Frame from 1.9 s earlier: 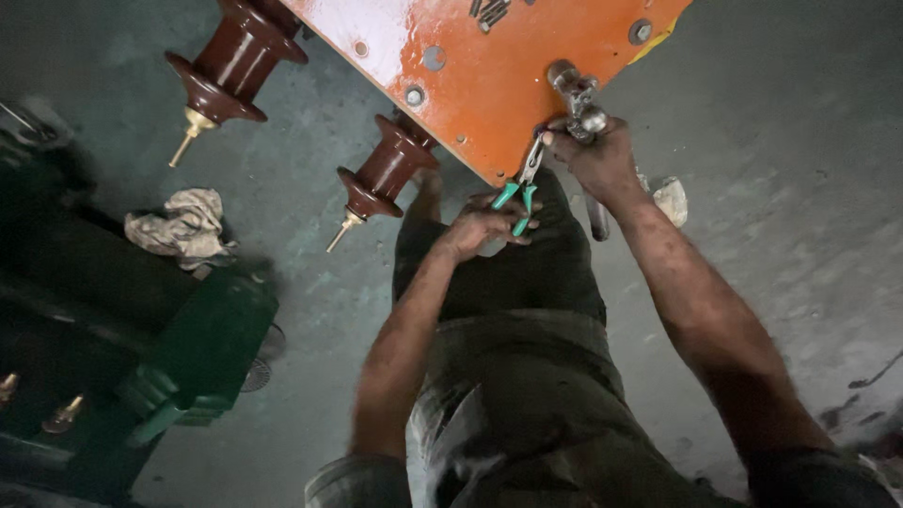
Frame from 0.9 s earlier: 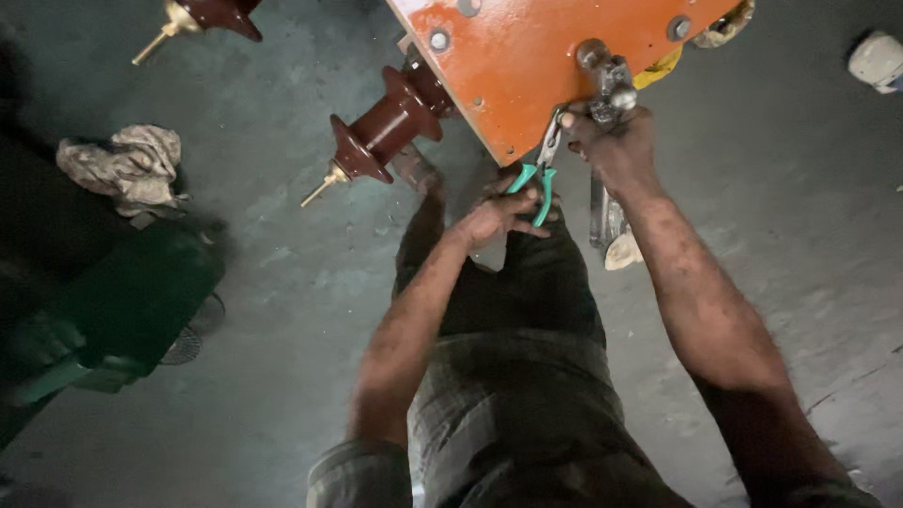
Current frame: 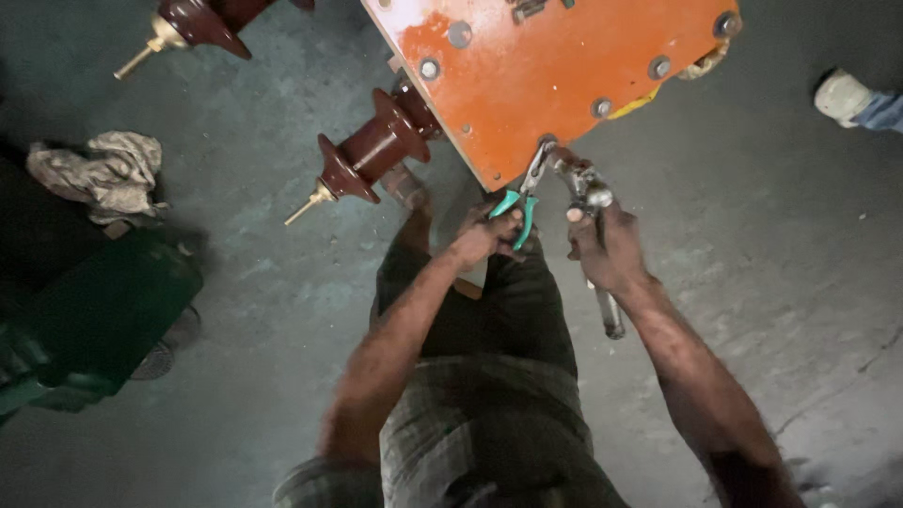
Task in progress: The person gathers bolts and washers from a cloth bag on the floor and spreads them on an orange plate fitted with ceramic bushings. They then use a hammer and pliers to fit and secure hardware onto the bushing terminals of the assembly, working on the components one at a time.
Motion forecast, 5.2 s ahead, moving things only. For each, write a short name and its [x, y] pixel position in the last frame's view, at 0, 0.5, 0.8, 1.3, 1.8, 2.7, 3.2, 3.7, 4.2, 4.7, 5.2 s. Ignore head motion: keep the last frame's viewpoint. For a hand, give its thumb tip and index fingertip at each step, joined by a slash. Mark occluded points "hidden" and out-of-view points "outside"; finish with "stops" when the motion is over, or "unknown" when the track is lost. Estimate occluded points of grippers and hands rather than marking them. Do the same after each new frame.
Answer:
green-handled pliers: [525, 193] [527, 195] [529, 190] [524, 202] [467, 246] outside outside outside outside outside outside
ball-peen hammer: [580, 178] [575, 173] [654, 233] [629, 176] [625, 158] outside [614, 143] [596, 160] [596, 171] [596, 188] [561, 203]
left hand: [517, 213]/[528, 205] [521, 215]/[529, 211] [525, 213]/[534, 205] [518, 234]/[532, 228] [472, 273]/[479, 274] outside outside outside outside outside outside
right hand: [578, 216]/[584, 215] [567, 215]/[571, 210] [599, 233]/[600, 209] [607, 208]/[602, 202] [588, 191]/[600, 201] outside [567, 175]/[576, 173] [550, 195]/[559, 189] [566, 207]/[570, 204] [567, 221]/[573, 216] [526, 233]/[536, 231]

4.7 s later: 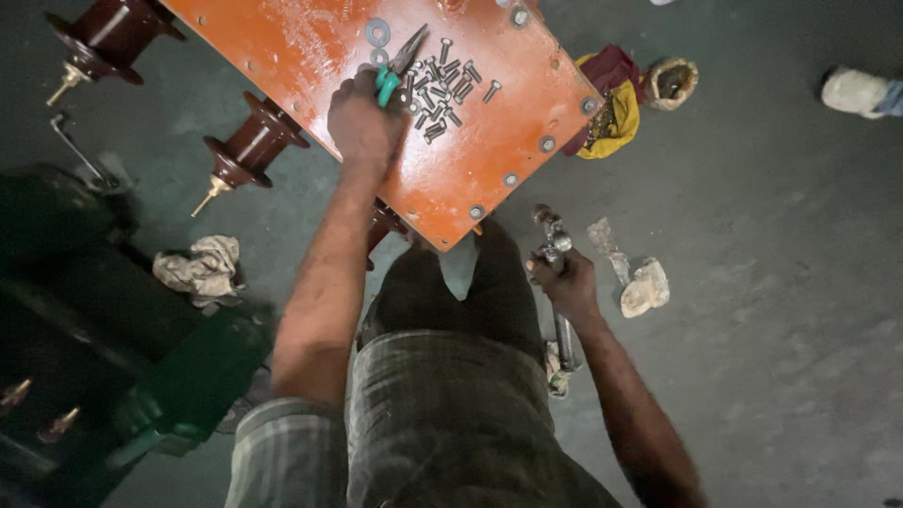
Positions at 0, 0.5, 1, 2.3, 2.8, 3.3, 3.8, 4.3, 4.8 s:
green-handled pliers: [394, 72] [440, 79] [439, 198] [442, 278] [449, 284] [457, 284] [463, 274] stops
ball-peen hammer: [553, 233] [523, 251] [500, 227] [515, 241] [516, 240] [512, 240] [516, 226] [517, 231] [501, 273]
steel bolt with washer: hidden hidden [454, 252] [468, 271] [462, 275] [462, 269] [466, 250] stops
left hand: [394, 93]/[376, 78] [425, 94]/[421, 74] [449, 243]/[449, 222] [440, 299]/[444, 294] [442, 304]/[445, 302] [445, 300]/[447, 294] [457, 297]/[463, 286] [453, 283]/[469, 284] [450, 282]/[467, 293]
right hand: [532, 264]/[539, 259] [496, 279]/[507, 276] [469, 260]/[477, 250] [484, 275]/[489, 268] [483, 278]/[489, 266] [480, 269]/[485, 260] [485, 253]/[492, 247] [484, 255]/[495, 253] [496, 303]/[502, 300]

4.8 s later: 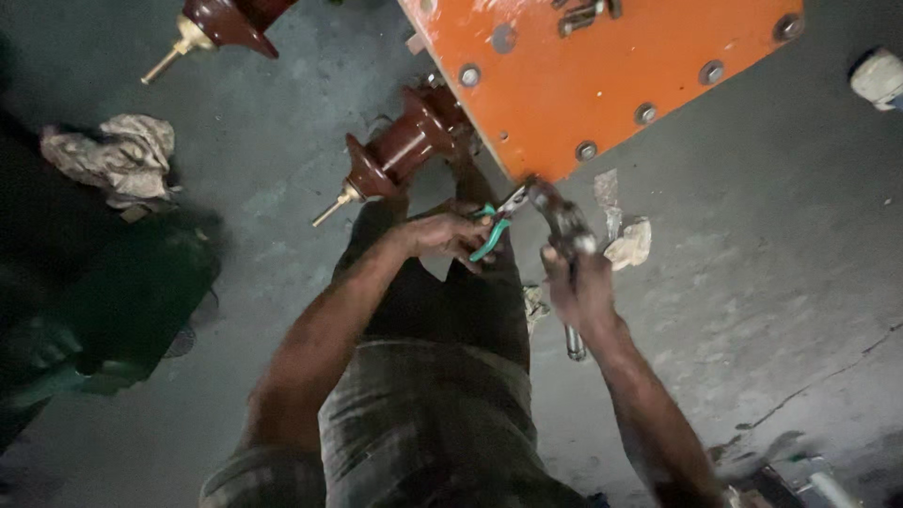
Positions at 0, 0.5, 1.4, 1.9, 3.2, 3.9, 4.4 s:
green-handled pliers: [501, 213] [503, 211] [500, 209] [503, 206] [466, 218] [468, 164] [479, 135]
ball-peen hammer: [564, 220] [556, 213] [613, 262] [600, 264] [572, 191] [591, 231] [615, 203]
left hand: [487, 220]/[497, 235] [483, 240]/[505, 232] [486, 221]/[495, 232] [492, 219]/[497, 236] [458, 235]/[469, 239] [512, 174]/[492, 156] [535, 155]/[502, 117]
right hand: [554, 255]/[558, 253] [530, 267]/[534, 273] [577, 293]/[572, 283] [563, 281]/[560, 284] [544, 206]/[545, 221] [567, 254]/[557, 271] [578, 227]/[599, 220]

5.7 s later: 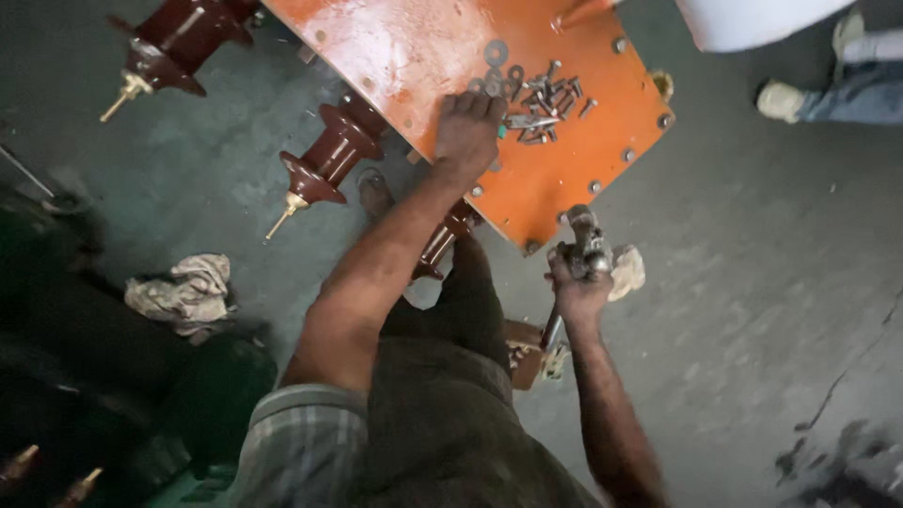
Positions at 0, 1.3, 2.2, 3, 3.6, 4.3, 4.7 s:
green-handled pliers: [511, 124] [476, 239] [459, 258] [471, 255] [481, 266] [478, 261] [477, 258]
ball-peen hammer: [590, 241] [537, 243] [544, 225] stops
steel bolt with washer: hidden [518, 261] [515, 234] [509, 227] stops
left hand: [496, 133]/[499, 101] [498, 253]/[492, 246] [458, 275]/[456, 260] [471, 270]/[469, 260] [474, 282]/[484, 264] [478, 270]/[485, 270] [479, 265]/[481, 269]
right hand: [554, 254]/[560, 248] [503, 266]/[503, 261] [508, 240]/[508, 234] [508, 241]/[514, 230] [509, 240]/[512, 236] [509, 242]/[510, 239] [517, 253]/[523, 248]

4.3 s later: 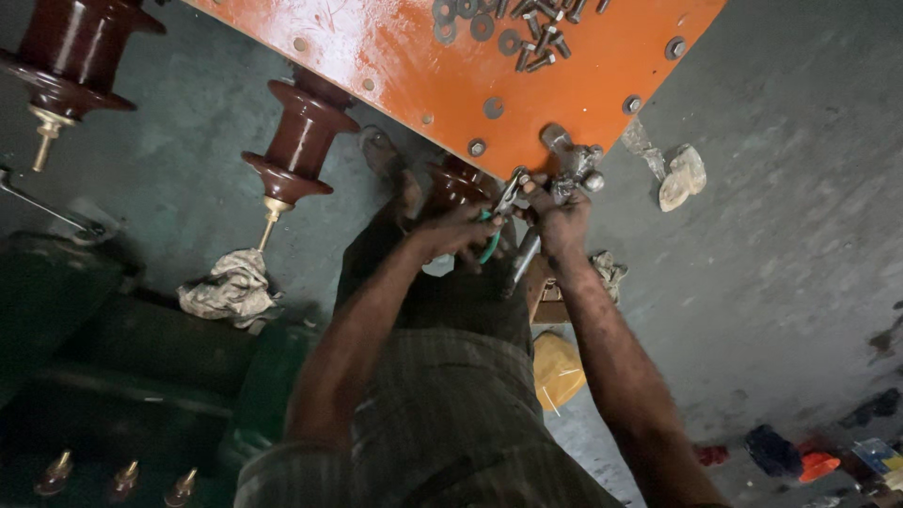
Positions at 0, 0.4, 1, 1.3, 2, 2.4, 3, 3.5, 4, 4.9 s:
green-handled pliers: [498, 212] [497, 208] [497, 208] [500, 207] [501, 205] [453, 258] [428, 207] [400, 67] [509, 25] [388, 137]
ball-peen hammer: [573, 161] [573, 160] [621, 290] [563, 208] [586, 236] [597, 221] [606, 27] outside [581, 238] [504, 170]
steel bolt with washer: hidden hidden hidden hidden hidden hidden hidden hidden [511, 260] [430, 180]
left hand: [499, 222]/[509, 219] [500, 217]/[505, 218] [498, 216]/[505, 224] [500, 220]/[500, 223] [501, 217]/[502, 217] [453, 271]/[460, 268] [447, 223]/[448, 213] [422, 77]/[407, 53] [478, 30]/[492, 9] [417, 175]/[413, 153]
right hand: [530, 184]/[530, 181] [541, 197]/[549, 187] [574, 315]/[568, 310] [547, 248]/[551, 263] [551, 254]/[554, 239] [560, 238]/[555, 246] [574, 76]/[586, 67] [567, 20]/[582, 19] [523, 261]/[538, 255] [439, 198]/[458, 188]

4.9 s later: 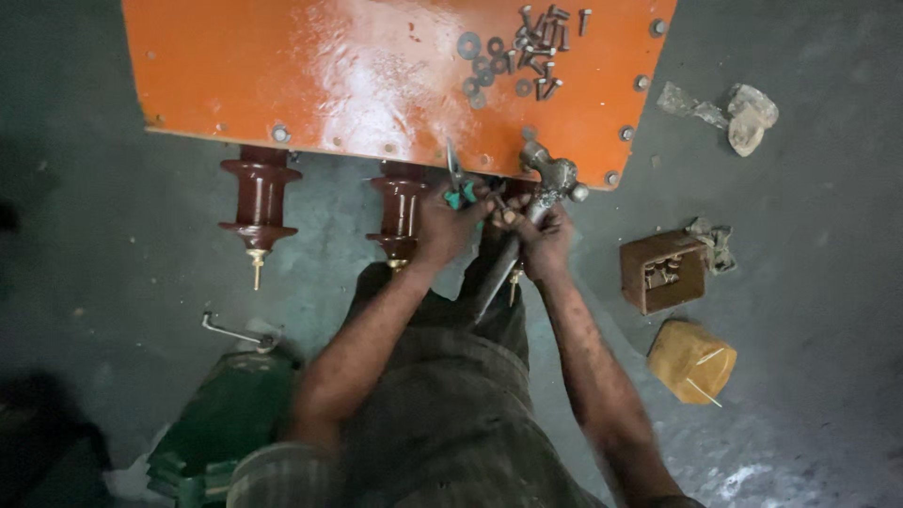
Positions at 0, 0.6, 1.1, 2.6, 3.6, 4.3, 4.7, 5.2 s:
green-handled pliers: [459, 185] [465, 204] [471, 210] [473, 212] [483, 207] [482, 209] [482, 206] [405, 255]
ball-peen hammer: [553, 174] [544, 193] [536, 193] [518, 158] [556, 190] [612, 267] [593, 227] [550, 188]
steel bolt with washer: [499, 203] [498, 220] [499, 227] [493, 178] [494, 172] [494, 172] [494, 169] [489, 162]
left hand: [488, 204]/[480, 188] [488, 223]/[486, 206] [487, 236]/[494, 214] [483, 223]/[480, 199] [489, 213]/[490, 224] [487, 216]/[491, 222] [486, 219]/[486, 230] [414, 263]/[425, 260]
right hand: [511, 214]/[523, 201] [507, 229]/[518, 216] [507, 233]/[511, 217] [498, 187]/[509, 185] [531, 215]/[534, 213] [542, 259]/[537, 257] [552, 241]/[553, 238] [525, 211]/[535, 205]

